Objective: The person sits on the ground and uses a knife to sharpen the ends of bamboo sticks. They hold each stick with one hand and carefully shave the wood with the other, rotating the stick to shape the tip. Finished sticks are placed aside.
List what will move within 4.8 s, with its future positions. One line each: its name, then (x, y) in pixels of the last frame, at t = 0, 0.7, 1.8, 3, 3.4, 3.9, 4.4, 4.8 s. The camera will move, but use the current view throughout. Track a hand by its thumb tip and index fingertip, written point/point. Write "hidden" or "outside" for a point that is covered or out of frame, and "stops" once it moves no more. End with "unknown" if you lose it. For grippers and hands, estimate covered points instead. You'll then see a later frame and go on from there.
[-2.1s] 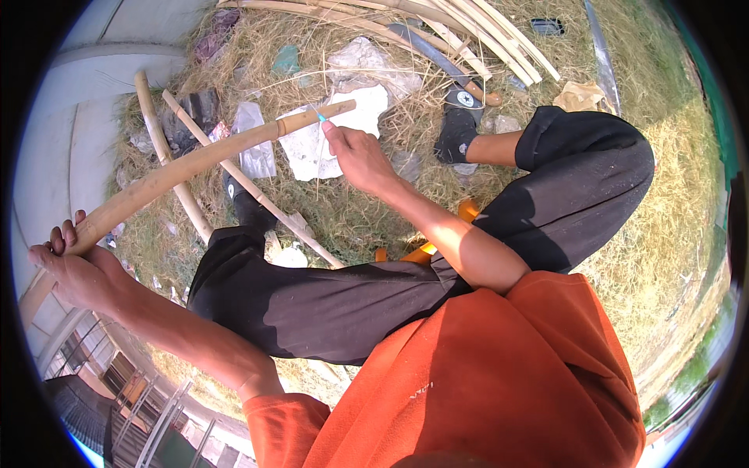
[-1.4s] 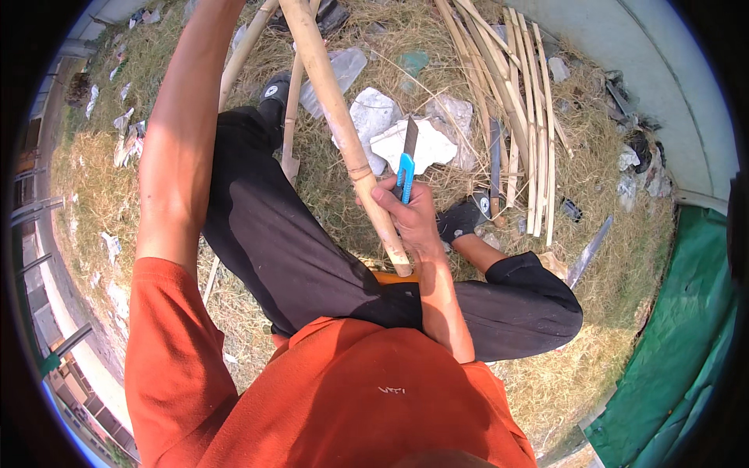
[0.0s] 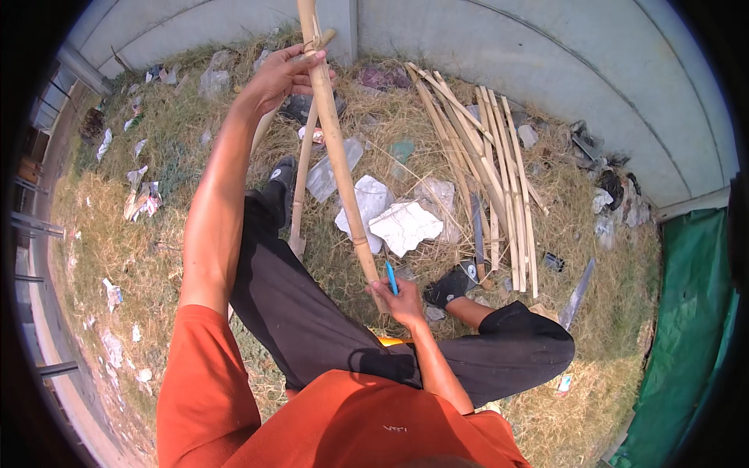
blue-handled knife: (390, 274) (401, 272) (489, 210) (491, 203) (506, 217) (509, 206) (404, 230) (451, 251)
wide split bamboo stick: (330, 123) (299, 173) (309, 171) stops
flat split bamboo stick: hidden hidden hidden hidden (503, 171) (492, 174) (340, 109) (270, 102)
left hand: (323, 59)/(324, 53) (313, 148)/(302, 133) (295, 88)/(282, 97) (342, 152)/(332, 141) (344, 155)/(335, 142) (376, 132)/(367, 117) (322, 24)/(326, 19) outside
right hand: (376, 285)/(375, 287) (395, 279)/(393, 284) (497, 221)/(499, 215) (488, 214)/(500, 212) (502, 228)/(513, 224) (497, 223)/(499, 217) (395, 241)/(395, 228) (439, 260)/(427, 256)

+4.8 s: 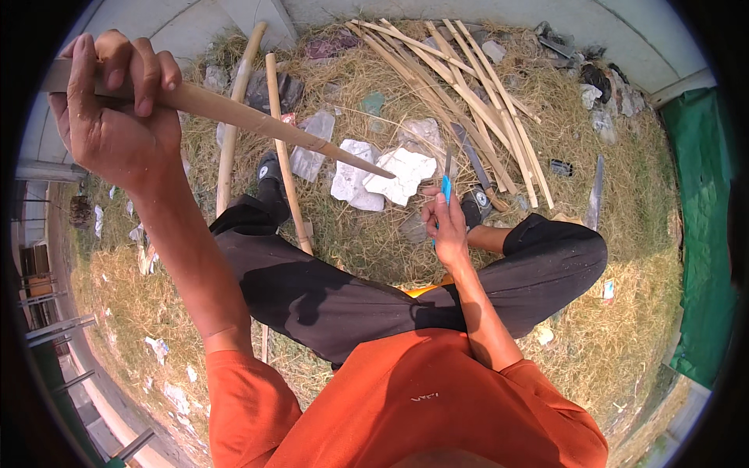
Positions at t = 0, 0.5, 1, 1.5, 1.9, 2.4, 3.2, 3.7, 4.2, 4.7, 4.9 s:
blue-handled knife: (447, 183) (367, 189) (383, 174) (347, 131) (332, 203) (224, 344) (306, 385) (305, 387) (340, 365) (449, 228) (403, 232)
flat split bamboo stick: (217, 108) (260, 167) (294, 194) (195, 172) (267, 206) (257, 226) (296, 250) (304, 252) (311, 251) (304, 234) (304, 220)
left hand: (84, 57)/(98, 43) (96, 215)/(160, 139) (134, 312)/(253, 185) unknown
right hand: (438, 195)/(425, 195) (378, 224)/(378, 218) (362, 203)/(376, 167) (338, 155)/(341, 140) (339, 228)/(332, 215) (263, 391)/(271, 353) (348, 411)/(361, 386) (351, 419)/(365, 394) (368, 398)/(382, 375) (445, 237)/(449, 243) (420, 257)/(414, 254)

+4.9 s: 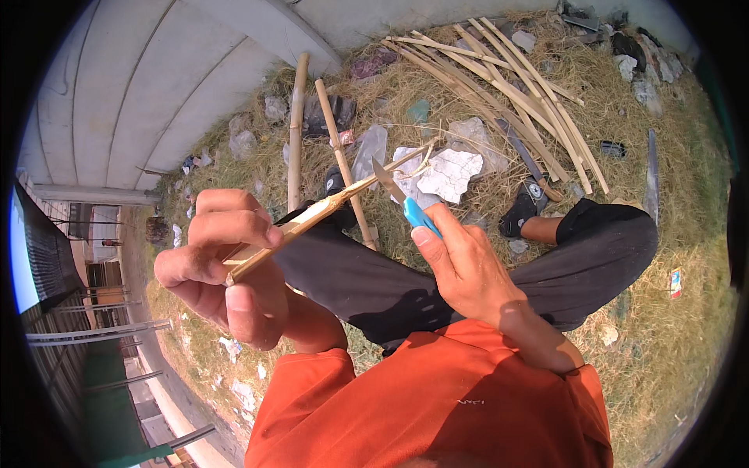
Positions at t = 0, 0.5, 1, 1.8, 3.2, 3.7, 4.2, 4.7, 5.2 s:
blue-handled knife: (411, 209) (345, 215) (350, 202) (343, 207) (479, 191) (353, 182) (348, 192) (486, 183) (346, 209)
flat split bamboo stick: (328, 205) (326, 184) (336, 175) (345, 176) (331, 176) (326, 156) (325, 162) (323, 158) (342, 167)
left hand: (228, 306)/(222, 266) (172, 234)/(215, 237) (181, 217)/(215, 234) (184, 235)/(223, 241) (180, 203)/(206, 218) (155, 178)/(196, 208) (163, 176)/(185, 210) (152, 202)/(190, 223) (182, 258)/(226, 250)
right hand: (423, 228)/(428, 230) (356, 235)/(380, 241) (362, 222)/(378, 234) (356, 229)/(373, 241) (466, 193)/(474, 208) (363, 196)/(380, 220) (357, 198)/(379, 202) (477, 192)/(484, 210) (348, 221)/(368, 229)

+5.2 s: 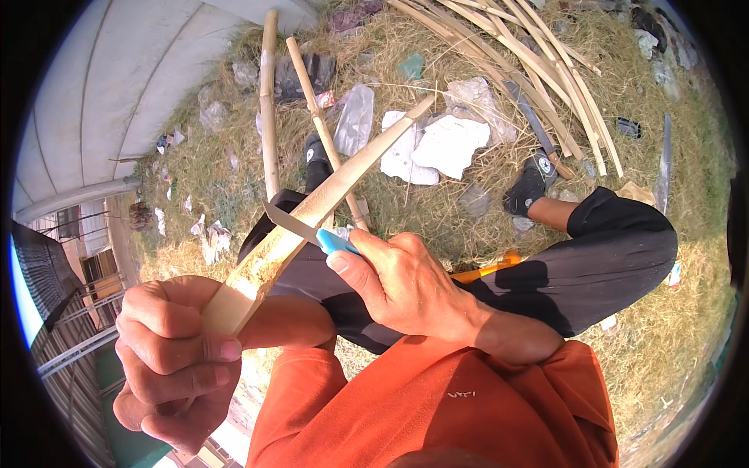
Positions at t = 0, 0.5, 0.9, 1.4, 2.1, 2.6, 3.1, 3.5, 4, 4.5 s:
blue-handled knife: (325, 240) (458, 160) (292, 243) (323, 240) (374, 166) (403, 137) (360, 152) (480, 136) (450, 144) (303, 222)
flat split bamboo stick: (310, 211) (284, 219) (273, 222) (279, 227) (281, 196) (281, 176) (282, 168) (266, 170) (229, 184) (237, 233)
left hand: (150, 435)/(185, 390) (122, 392)/(160, 370) (110, 386)/(151, 368) (134, 410)/(170, 380) (94, 342)/(139, 339) (62, 320)/(114, 318) (81, 310)/(118, 312) (78, 310)/(110, 282) unknown
right hand: (331, 264)/(358, 259) (457, 170)/(461, 194) (307, 265)/(338, 266) (325, 270)/(354, 272) (386, 175)/(403, 193) (411, 149)/(418, 181) (373, 157)/(392, 178) (482, 141)/(486, 161) (453, 154)/(459, 187) (312, 245)/(340, 252)

